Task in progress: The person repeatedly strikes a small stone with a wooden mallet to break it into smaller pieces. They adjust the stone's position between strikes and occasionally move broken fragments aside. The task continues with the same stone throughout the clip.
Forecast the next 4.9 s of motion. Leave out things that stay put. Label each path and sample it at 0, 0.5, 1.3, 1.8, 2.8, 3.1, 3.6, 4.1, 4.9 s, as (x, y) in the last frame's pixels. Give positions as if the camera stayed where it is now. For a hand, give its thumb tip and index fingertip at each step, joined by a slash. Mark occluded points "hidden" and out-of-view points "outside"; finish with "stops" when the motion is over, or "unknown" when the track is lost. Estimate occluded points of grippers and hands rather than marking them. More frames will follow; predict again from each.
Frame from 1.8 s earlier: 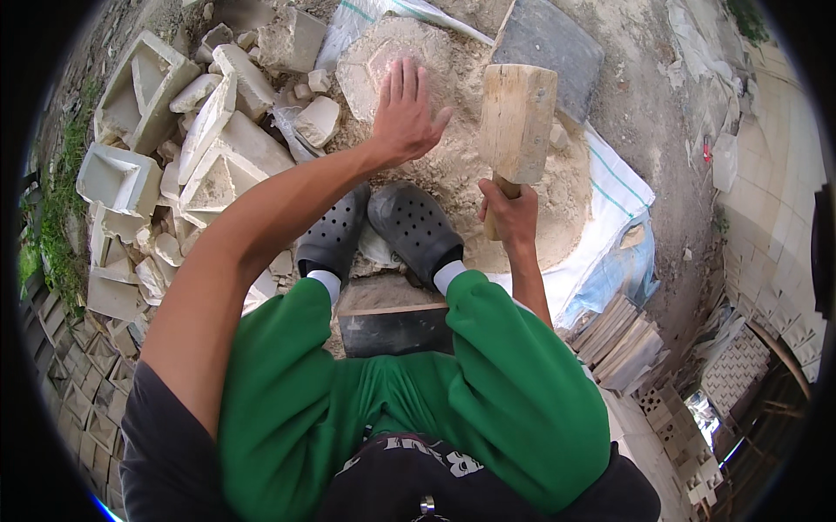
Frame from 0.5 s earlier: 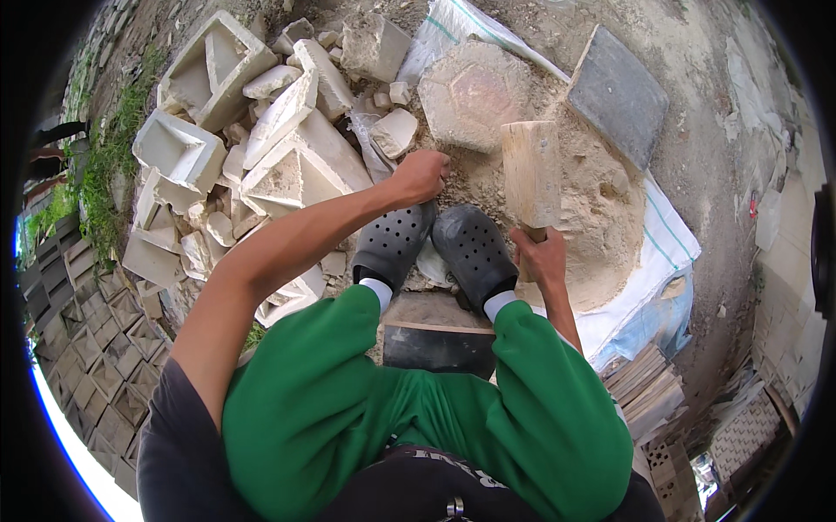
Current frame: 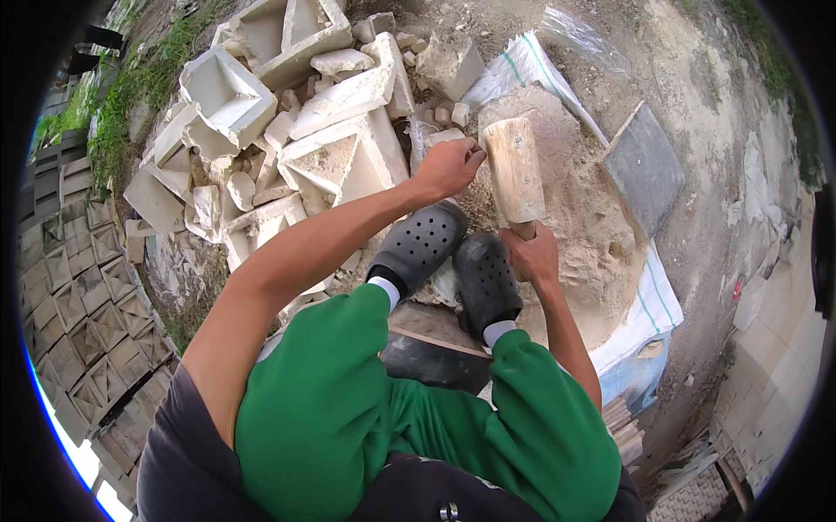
wooden mallet: (515, 171) (448, 139) (365, 172) (385, 160) (346, 177) (340, 177) (339, 145) (261, 260) (256, 253)
small beige stone piece: hidden (277, 339) (277, 339) (277, 339) (277, 339) (277, 339) (277, 339) (277, 339) (247, 287)
left hand: (484, 155)/(476, 155) (389, 135)/(386, 136) (317, 183)/(308, 175) (339, 181)/(325, 169) (318, 186)/(304, 175) (328, 190)/(305, 172) (310, 181)/(304, 173) (257, 303)/(256, 307) (263, 282)/(251, 289)
right hand: (503, 231)/(512, 234) (463, 210)/(478, 197) (384, 228)/(391, 201) (389, 216)/(400, 193) (370, 219)/(380, 196) (369, 217)/(380, 191) (354, 200)/(368, 187) (296, 290)/(310, 271) (290, 284)/(300, 262)

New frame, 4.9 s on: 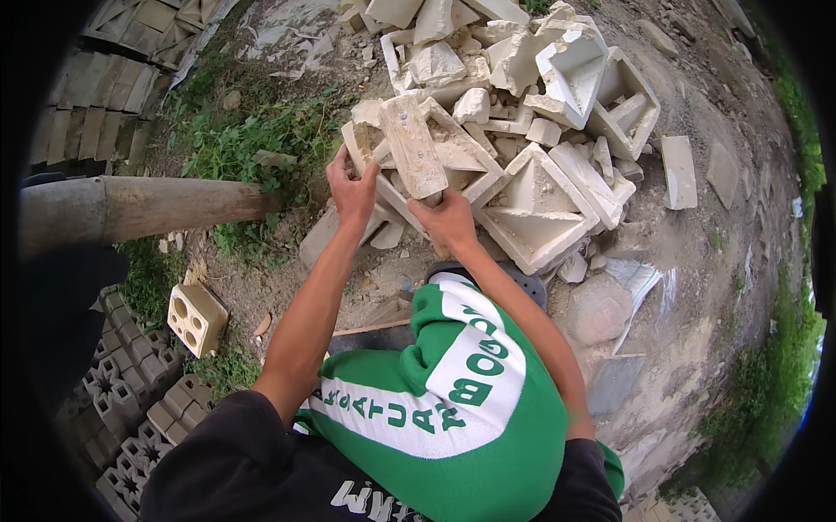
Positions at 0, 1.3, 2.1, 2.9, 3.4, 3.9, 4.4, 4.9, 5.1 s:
wooden mallet: (413, 147) (599, 340) (598, 327) (610, 348) (601, 341) (596, 328) (591, 331) (598, 339) (589, 323)
small beige stone piece: (355, 146) (594, 297) (582, 292) (590, 306) (589, 302) (588, 292) (587, 295) (591, 301) (592, 300)
left hand: (372, 163)/(346, 147) (581, 299)/(602, 285) (570, 294)/(588, 284) (577, 308)/(595, 300) (576, 302)/(592, 293) (575, 295)/(591, 283) (575, 296)/(591, 285) (579, 301)/(596, 293) (580, 301)/(597, 293)
right hand: (411, 203)/(425, 196) (568, 344)/(566, 346) (565, 335)/(560, 340) (576, 345)/(568, 348) (569, 343)/(561, 345) (563, 336)/(556, 339) (557, 336)/(553, 339) (566, 339)/(559, 341) (558, 335)/(553, 337)

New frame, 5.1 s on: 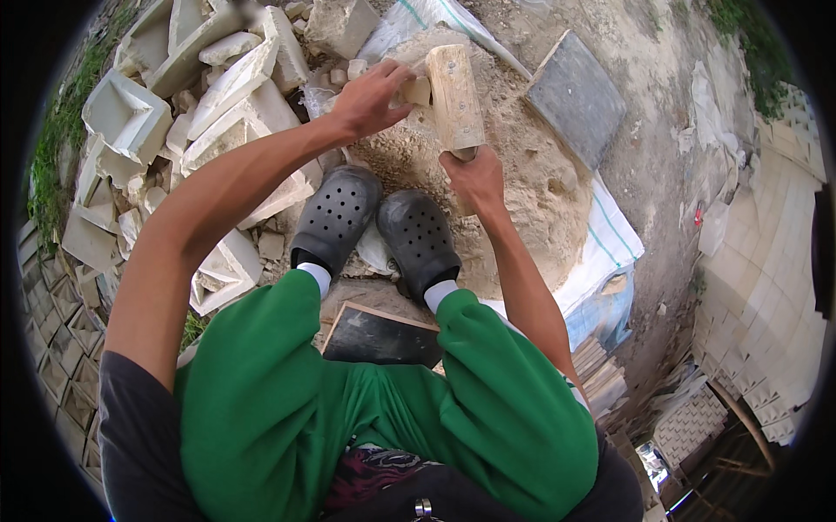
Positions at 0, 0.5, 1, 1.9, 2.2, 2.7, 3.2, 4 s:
wooden mallet: (456, 99) (465, 94) (482, 86) (474, 92) (462, 92) (473, 93) (469, 103) (487, 120)
right hand: (443, 153)/(452, 154) (454, 152)/(462, 156) (462, 146)/(469, 153) (451, 150)/(461, 151) (451, 152)/(459, 154) (451, 148)/(460, 151) (458, 154)/(467, 155) (463, 174)/(473, 176)

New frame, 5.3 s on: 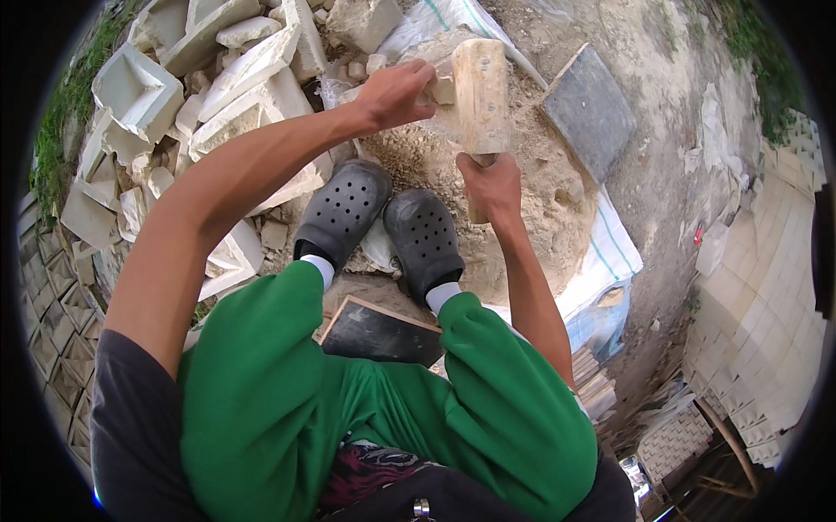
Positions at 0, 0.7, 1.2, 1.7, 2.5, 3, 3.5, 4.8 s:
wooden mallet: (481, 98) (502, 101) (475, 103) (489, 102) (473, 110) (486, 88) (496, 91) (493, 91)
small beige stone piece: (441, 91) (432, 90) (422, 92) (422, 91) (421, 94) (400, 91) (428, 91) (420, 91)
left hand: (431, 106)/(428, 81) (420, 106)/(418, 80) (411, 108)/(409, 82) (410, 107)/(408, 81) (407, 112)/(407, 82) (387, 105)/(390, 79) (417, 105)/(425, 76) (408, 104)/(410, 81)

